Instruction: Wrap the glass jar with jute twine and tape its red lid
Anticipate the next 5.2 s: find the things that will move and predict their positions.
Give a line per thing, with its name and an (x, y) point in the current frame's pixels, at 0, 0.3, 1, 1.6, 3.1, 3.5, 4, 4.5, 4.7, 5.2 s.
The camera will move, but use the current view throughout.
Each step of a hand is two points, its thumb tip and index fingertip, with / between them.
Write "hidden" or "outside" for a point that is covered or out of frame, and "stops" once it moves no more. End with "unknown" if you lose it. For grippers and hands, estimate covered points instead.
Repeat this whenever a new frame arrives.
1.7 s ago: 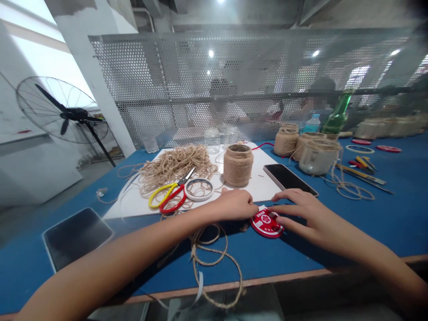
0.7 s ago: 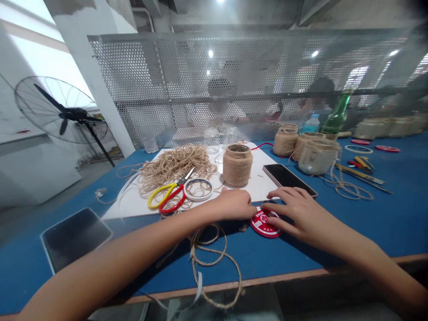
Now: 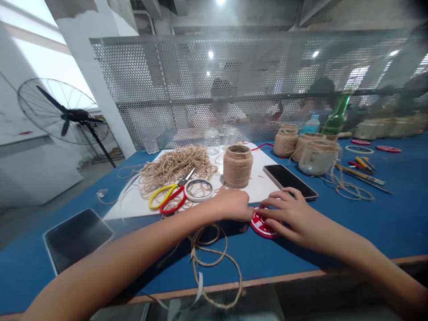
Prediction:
short white tape strip: hidden hidden hidden hidden (265, 206) (265, 207) (269, 216) (261, 214) (260, 214) (254, 215)
long white tape backing strip: (200, 285) (200, 285) (200, 285) (200, 285) (200, 285) (200, 285) (200, 285) (200, 285) (200, 285) (179, 292)
left hand: (255, 211)/(242, 211) (251, 204)/(241, 209) (247, 209)/(244, 212) (247, 205)/(243, 207) (266, 205)/(265, 207) (271, 203)/(267, 206) (266, 205)/(264, 206) (263, 206)/(258, 211) (262, 207)/(258, 213) (252, 209)/(252, 213)
right hand: (268, 220)/(256, 218) (268, 219)/(257, 218) (266, 218)/(255, 215) (273, 219)/(254, 216) (269, 203)/(269, 206) (268, 203)/(270, 206) (274, 213)/(277, 218) (265, 210)/(271, 216) (264, 207)/(268, 213) (262, 210)/(264, 212)

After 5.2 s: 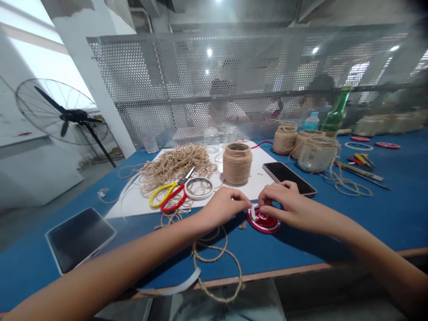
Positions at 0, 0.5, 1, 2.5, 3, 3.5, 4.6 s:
red round lid: (265, 220) (265, 219) (260, 218) (256, 220) (259, 221) stops
white tape roll: (199, 188) (199, 188) (199, 188) (199, 188) (200, 188) (202, 188) (221, 194)
short white tape strip: (253, 212) (252, 216) (252, 218) (250, 220) (246, 221) stops
long white tape backing strip: (181, 287) (164, 286) (136, 312) (134, 313) (135, 310) (122, 297) (113, 305)
left hand: (251, 206)/(251, 210) (249, 212)/(248, 218) (248, 212)/(249, 218) (253, 209)/(243, 212) (227, 175)/(221, 182) (198, 199)/(201, 197) (208, 194)/(212, 181)
right hand: (262, 207)/(264, 209) (267, 211)/(266, 216) (269, 228)/(261, 231) (267, 228)/(262, 234) (263, 228)/(257, 233) (246, 209)/(240, 210) (219, 178)/(217, 185)

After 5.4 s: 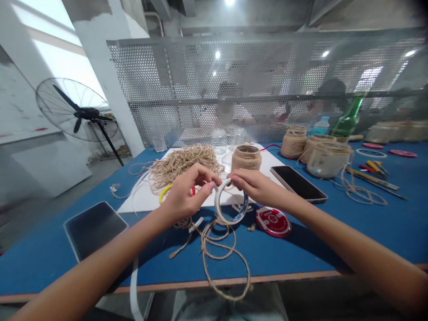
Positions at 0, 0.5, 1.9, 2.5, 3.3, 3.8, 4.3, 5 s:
white tape roll: (231, 202) (208, 219) (227, 183) (225, 191) (223, 190) (229, 197) (233, 205) (229, 183)
left hand: (213, 186)/(210, 186) (215, 180)/(211, 180) (189, 168)/(185, 164) (214, 199)/(215, 200) (214, 190)/(215, 194) (219, 205)/(222, 210) (223, 214)/(220, 217) (217, 187)/(211, 198)
right hand: (232, 178)/(229, 187) (218, 194)/(223, 217) (233, 186)/(227, 195) (235, 189)/(236, 202) (237, 190)/(236, 203) (233, 191)/(238, 205) (234, 196)/(238, 207) (238, 194)/(240, 200)

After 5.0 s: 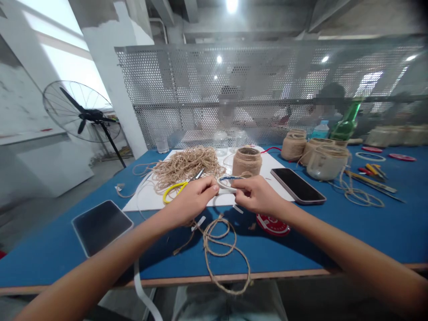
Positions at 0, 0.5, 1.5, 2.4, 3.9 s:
white tape roll: (231, 184) (238, 175) (222, 200) hidden (222, 196)
short white tape strip: hidden hidden (224, 187) (263, 197) (272, 210)
long white tape backing strip: (140, 291) (140, 291) (140, 291) (168, 253) hidden
left hand: (219, 186)/(213, 197) (226, 195)/(220, 202) (219, 194)/(215, 200) (257, 197)/(251, 201) (264, 211)/(258, 219)
right hand: (239, 194)/(241, 200) (236, 193)/(236, 195) (234, 185)/(228, 188) (271, 191)/(270, 195) (281, 206)/(282, 212)

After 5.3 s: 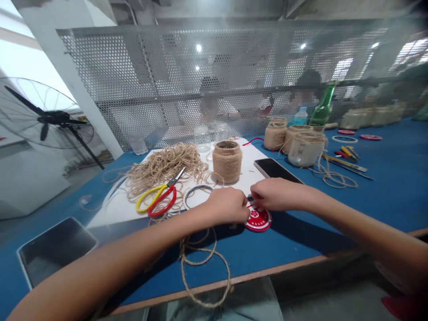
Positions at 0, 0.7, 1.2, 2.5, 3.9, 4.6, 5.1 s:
white tape roll: (199, 197) (199, 197) (200, 203) (207, 179) (206, 193) stops
short white tape strip: hidden hidden hidden hidden hidden (199, 187) (227, 207)
left hand: (243, 211)/(239, 216) (241, 211)/(238, 216) (214, 183)/(205, 190) (191, 189)/(193, 186) (198, 206)/(198, 203) (193, 207)/(189, 208) (215, 216)/(212, 217)
right hand: (261, 202)/(262, 204) (256, 202)/(266, 202) (255, 196)/(267, 200) (201, 194)/(204, 196) (212, 199)/(213, 207) (218, 190)/(206, 190) (237, 203)/(234, 205)

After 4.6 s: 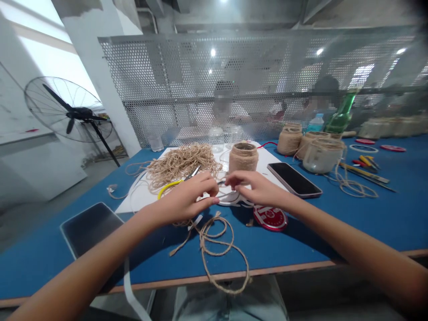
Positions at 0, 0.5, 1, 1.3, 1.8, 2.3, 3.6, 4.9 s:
short white tape strip: (221, 183) (249, 202) (269, 207) (272, 207) (277, 208) (276, 208) (272, 210) (267, 212)
left hand: (218, 199)/(213, 201) (238, 209)/(234, 211) (262, 214)/(257, 217) (267, 210)/(259, 214) (269, 211)/(265, 216) (267, 208)/(261, 215) (263, 212)/(257, 213) (224, 198)/(223, 196)
right hand: (239, 187)/(226, 187) (258, 200)/(255, 201) (282, 205)/(282, 209) (283, 203)/(280, 204) (284, 200)/(285, 205) (282, 202)/(289, 211) (276, 203)/(284, 210) (257, 191)/(262, 196)

